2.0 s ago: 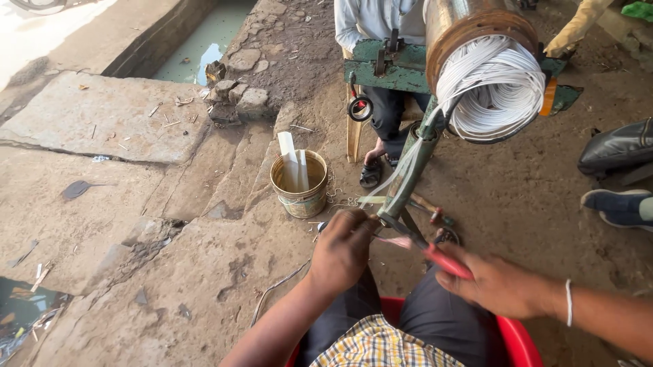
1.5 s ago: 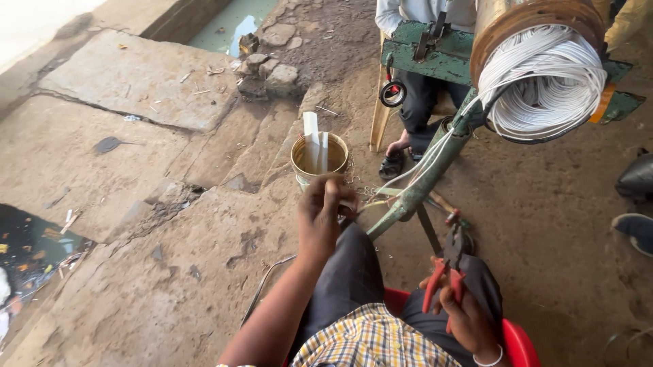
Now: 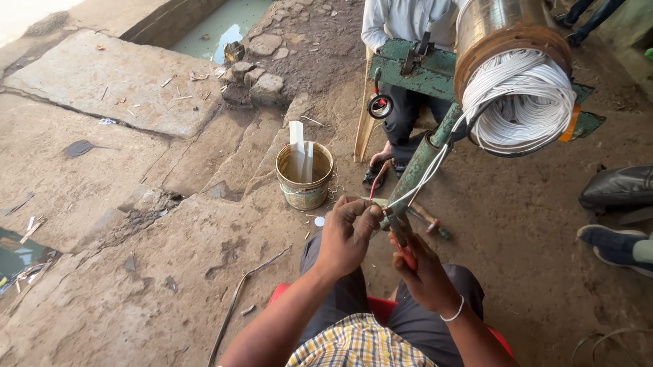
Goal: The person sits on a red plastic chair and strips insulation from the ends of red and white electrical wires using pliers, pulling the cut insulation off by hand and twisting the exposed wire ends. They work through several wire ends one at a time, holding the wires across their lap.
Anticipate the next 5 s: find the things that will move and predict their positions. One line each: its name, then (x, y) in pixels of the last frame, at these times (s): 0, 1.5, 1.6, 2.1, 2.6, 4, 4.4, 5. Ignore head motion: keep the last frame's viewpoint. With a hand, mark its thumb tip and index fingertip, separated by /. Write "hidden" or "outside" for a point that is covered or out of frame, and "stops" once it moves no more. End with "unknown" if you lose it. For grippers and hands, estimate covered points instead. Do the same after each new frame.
red-handled pliers: (401, 241) (432, 278) (430, 273) (410, 243) (408, 239) (404, 238) (423, 243) (402, 239)
red and white electrical wires: (386, 206) (377, 203) (375, 203) (386, 205) (387, 204) (381, 200) (365, 202) (377, 201)
left hand: (377, 209)/(378, 218) (382, 222)/(387, 207) (379, 222)/(381, 207) (378, 211)/(382, 222) (382, 210)/(381, 220) (376, 210)/(376, 213) (369, 228)/(377, 210) (375, 209)/(377, 212)
right hand: (392, 257)/(392, 225) (428, 300)/(419, 278) (427, 297)/(419, 270) (400, 257)/(403, 220) (399, 256)/(395, 227) (397, 257)/(393, 233) (426, 275)/(417, 244) (397, 260)/(395, 226)

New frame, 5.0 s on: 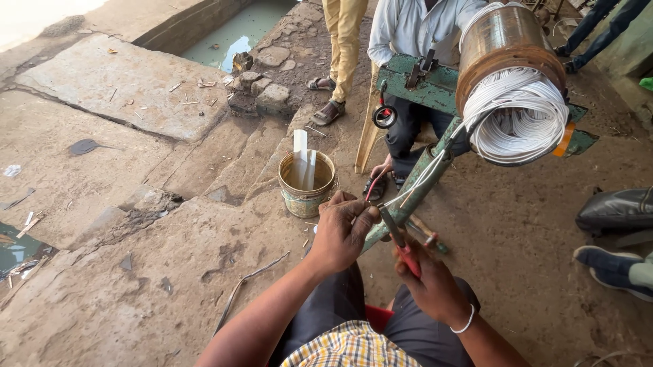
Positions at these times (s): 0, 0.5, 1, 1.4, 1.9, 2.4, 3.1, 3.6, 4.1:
red-handled pliers: (401, 245) (408, 251) (410, 248) (412, 250) (404, 244) (407, 245) (406, 234) (402, 248) (413, 251)
red and white electrical wires: (379, 205) (373, 205) (393, 210) (394, 207) (380, 211) (392, 205) (394, 196) (383, 210) (389, 212)
left hand: (377, 213)/(378, 216) (370, 231)/(378, 215) (389, 232)/(386, 231) (388, 233)/(384, 232) (375, 226)/(365, 222) (378, 217)/(377, 216) (385, 216)/(379, 209) (384, 224)/(386, 218) (383, 224)/(384, 225)
right hand: (395, 265)/(394, 232) (400, 268)/(401, 237) (405, 267)/(402, 237) (406, 268)/(403, 236) (398, 266)/(402, 228) (402, 262)/(403, 230) (400, 254)/(397, 227) (398, 267)/(392, 237) (407, 270)/(401, 239)

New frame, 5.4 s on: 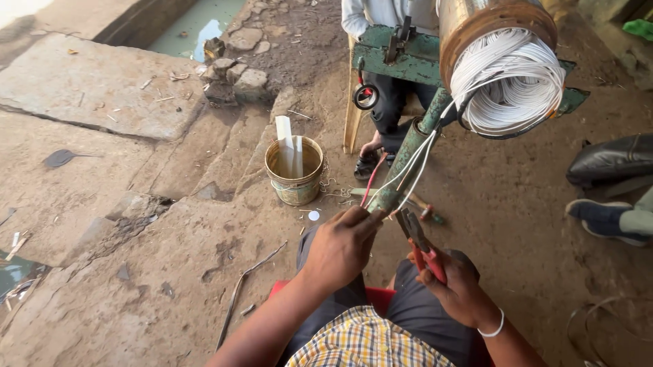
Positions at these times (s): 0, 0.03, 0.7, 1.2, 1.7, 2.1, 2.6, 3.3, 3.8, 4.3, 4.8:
red-handled pliers: (422, 249) (422, 249) (414, 254) (403, 241) (436, 251) (454, 271) (428, 247) (417, 249) (419, 250) (420, 246) (414, 246)
red and white electrical wires: (377, 197) (378, 197) (377, 199) (386, 213) (383, 205) (386, 199) (380, 199) (377, 198) (379, 198) (379, 198) (392, 206)
left hand: (376, 231)/(384, 213) (376, 230)/(384, 213) (375, 237)/(380, 219) (378, 235)/(379, 240) (380, 238)/(384, 230) (387, 237)/(388, 226) (378, 241)/(380, 225) (381, 231)/(377, 228) (383, 236)/(385, 222) (382, 236)/(385, 224) (390, 229)/(393, 229)
right hand: (418, 271)/(413, 238) (418, 272)/(413, 240) (409, 272)/(409, 228) (393, 248)/(396, 215) (440, 272)/(430, 251) (471, 304)/(460, 291) (435, 277)/(436, 269) (413, 271)/(403, 246) (414, 266)/(406, 232) (417, 265)/(407, 234) (410, 261)/(411, 227)

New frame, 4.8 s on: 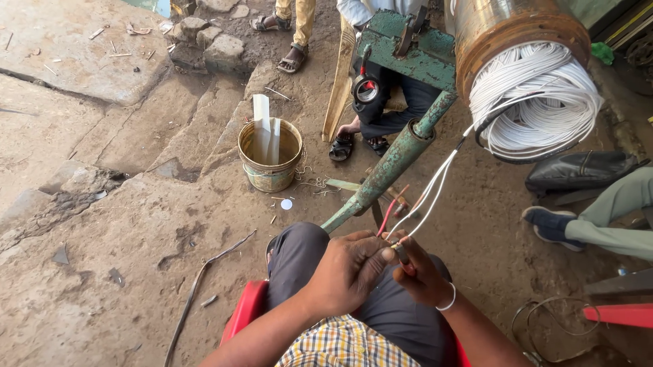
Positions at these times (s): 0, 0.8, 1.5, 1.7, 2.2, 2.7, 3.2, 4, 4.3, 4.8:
red-handled pliers: (405, 262) (422, 288) (414, 261) (411, 257) (426, 293) (420, 355) (426, 366) hidden hidden hidden
red and white electrical wires: (395, 226) (403, 223) (394, 222) (393, 220) (379, 212) (401, 215) (410, 220) (390, 215) (365, 204) (365, 168)
left hand: (391, 253)/(393, 252) (402, 250)/(404, 240) (386, 242)/(385, 244) (381, 241)/(383, 244) (369, 227)/(364, 209) (392, 232)/(388, 224) (397, 233)/(395, 227) (370, 237)/(376, 232) (348, 189)/(358, 169) (349, 147)/(355, 134)
right hand: (397, 275)/(401, 240) (415, 302)/(410, 280) (403, 267)/(406, 230) (401, 262)/(403, 228) (418, 311)/(422, 284) (432, 344)/(434, 327) (455, 191)/(438, 171) (396, 163)/(386, 147) (413, 157)/(403, 146) (409, 150)/(395, 130)

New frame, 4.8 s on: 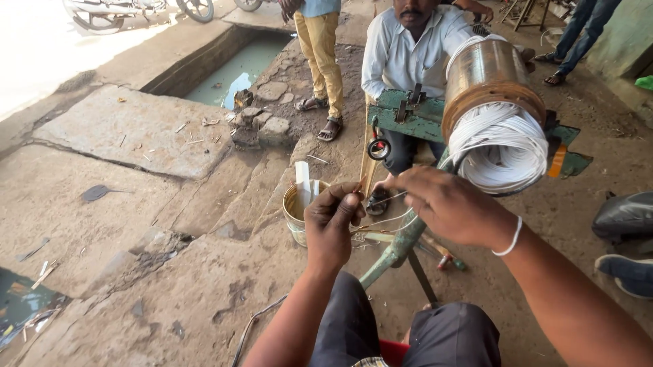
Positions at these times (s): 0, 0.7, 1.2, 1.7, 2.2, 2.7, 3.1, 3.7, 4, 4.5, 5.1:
red and white electrical wires: (371, 212) (390, 196) (391, 198) (393, 200) (398, 204) (391, 199) (391, 211) (394, 214) (398, 218) (395, 215) (402, 229)
left hand: (358, 196)/(362, 186) (386, 181)/(391, 174) (386, 176)/(392, 173) (389, 183)/(389, 182) (394, 190)/(391, 186) (388, 189)/(386, 184) (385, 200)/(386, 197) (392, 197)/(391, 199) (392, 204)/(394, 202) (388, 202)/(387, 199) (392, 217)/(394, 212)
right hand: (404, 195)/(390, 180) (404, 180)/(401, 174) (403, 179)/(400, 173) (398, 180)/(399, 179) (397, 178)/(396, 183) (407, 193)/(394, 177) (396, 203)/(393, 197) (397, 201)/(403, 194) (403, 196)/(406, 201) (406, 206)/(404, 192) (404, 223)/(405, 216)

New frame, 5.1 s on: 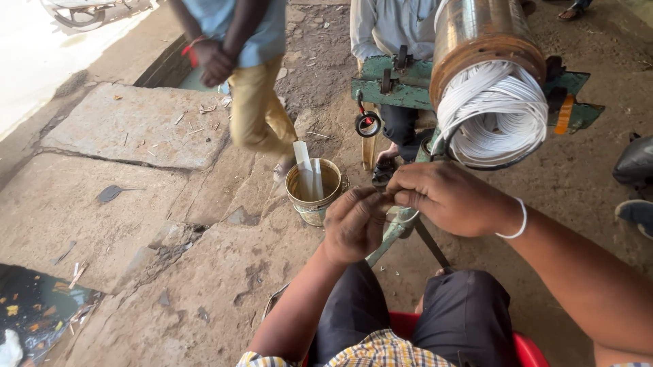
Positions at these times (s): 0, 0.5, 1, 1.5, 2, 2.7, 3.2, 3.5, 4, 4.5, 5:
red-handled pliers: hidden hidden hidden hidden hidden hidden outside (522, 321) (430, 241) (425, 236) (424, 241)
red and white electrical wires: (394, 210) (386, 199) (391, 205) (397, 211) (399, 213) (407, 200) (408, 202) (406, 202) (401, 197) stops
left hand: (382, 199)/(383, 193) (374, 198)/(379, 193) (378, 192)/(377, 191) (379, 201)/(384, 194) (385, 206)/(386, 202) (394, 223)/(402, 208) (408, 227)/(411, 213) (407, 222)/(405, 210) (400, 218)/(398, 210) (395, 216)/(391, 204) (398, 214)/(390, 203)
right hand: (396, 203)/(397, 195) (391, 190)/(396, 188) (404, 189)/(395, 177) (399, 202)/(399, 195) (399, 202)/(400, 193) (394, 248)/(405, 223) (495, 357)/(493, 336) (496, 346)/(484, 315) (430, 263)/(420, 241) (423, 257)/(413, 230) (412, 259)/(413, 245)

